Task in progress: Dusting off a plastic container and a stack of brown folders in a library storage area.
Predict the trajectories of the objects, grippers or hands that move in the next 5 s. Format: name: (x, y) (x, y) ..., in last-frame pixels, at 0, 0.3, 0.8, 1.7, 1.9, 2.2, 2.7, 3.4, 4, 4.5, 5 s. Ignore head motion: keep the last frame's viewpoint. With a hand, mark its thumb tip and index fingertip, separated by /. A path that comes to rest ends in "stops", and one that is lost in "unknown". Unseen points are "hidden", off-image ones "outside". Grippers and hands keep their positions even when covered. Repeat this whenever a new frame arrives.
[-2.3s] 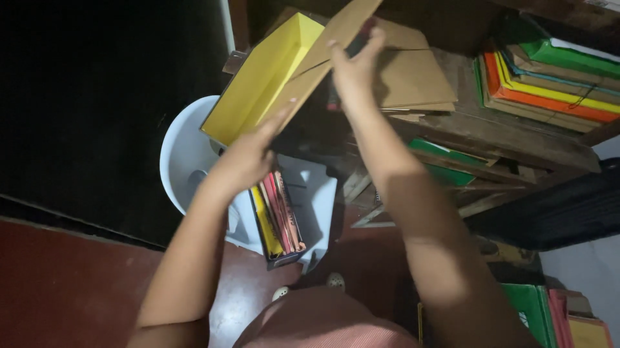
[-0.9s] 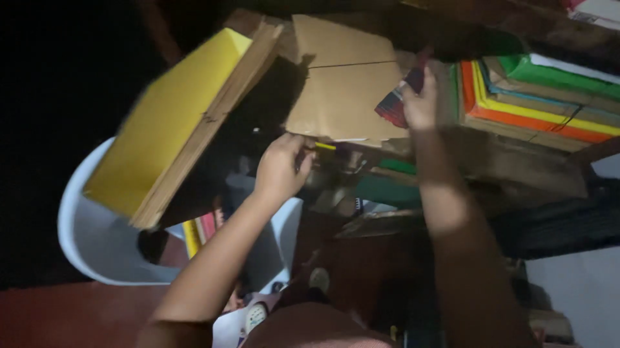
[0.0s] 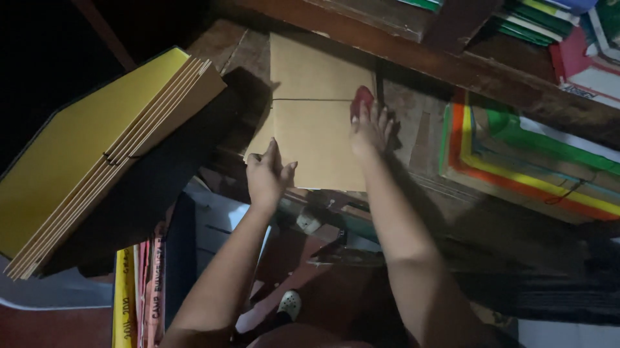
red and dark blue cloth: (364, 104) (320, 156) (379, 166) (367, 150) (326, 152) (323, 191) (319, 203) (311, 224) (338, 132) (331, 122) (372, 195)
brown folder with elastic cord: (322, 108) (322, 108) (323, 128) (273, 227) (283, 232) (296, 221) (325, 238) (336, 208) (341, 199) (342, 199) (337, 186)
left hand: (295, 166)/(273, 140) (292, 164)/(274, 139) (293, 191)/(271, 163) (227, 275)/(225, 241) (232, 274)/(228, 239) (237, 263)/(234, 235) (256, 283)/(258, 243) (277, 196)/(288, 189) (284, 196)/(286, 194) (283, 196)/(284, 195) (281, 193)/(281, 192)
right hand: (353, 120)/(360, 103) (315, 181)/(312, 158) (373, 184)/(379, 169) (346, 152)/(362, 145) (318, 165)/(324, 158) (316, 203)/(312, 193) (373, 286)/(377, 263) (325, 249)/(314, 228) (322, 149)/(328, 139) (318, 137)/(320, 118) (359, 212)/(364, 195)

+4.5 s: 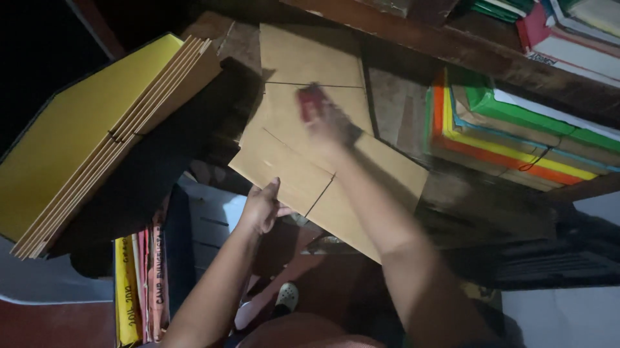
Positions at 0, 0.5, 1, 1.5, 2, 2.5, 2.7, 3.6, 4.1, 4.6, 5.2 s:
red and dark blue cloth: (319, 108) (359, 174) (373, 168) (287, 203) (312, 171) (136, 103) (127, 120) (155, 113) (349, 129) (285, 127) (285, 106)
brown folder with elastic cord: (331, 178) (326, 166) (319, 171) (283, 201) (159, 160) (65, 138) (90, 132) (116, 134) (85, 125) stops
left hand: (275, 178)/(276, 178) (273, 176)/(272, 176) (263, 176)/(264, 173) (255, 191)/(265, 159) outside/(100, 279) outside (18, 237)/(16, 192) (69, 194)/(88, 165) (185, 190)/(190, 174) (265, 141)/(247, 125) (266, 138)/(253, 116)
right hand: (306, 123)/(308, 105) (347, 190)/(352, 175) (359, 190)/(365, 172) (292, 245)/(291, 207) (264, 185)/(308, 139) (109, 124)/(137, 86) (90, 114)/(153, 97) (145, 119)/(174, 93) (350, 119)/(363, 110) (286, 148)/(282, 130) (279, 127)/(283, 101)

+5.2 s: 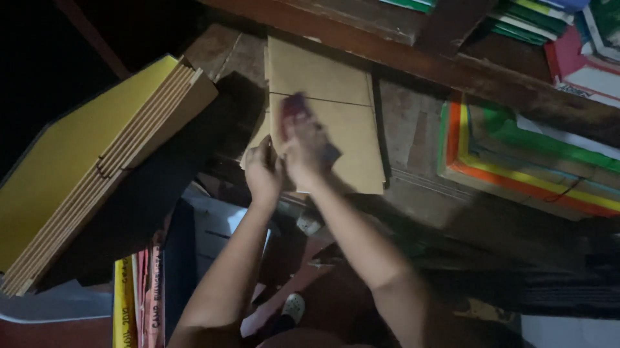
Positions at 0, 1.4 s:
red and dark blue cloth: (301, 121) (356, 113)
brown folder with elastic cord: (327, 108) (303, 180)
left hand: (282, 158)/(269, 136) (245, 236)/(247, 215)
right hand: (294, 142)/(300, 117) (338, 120)/(345, 107)

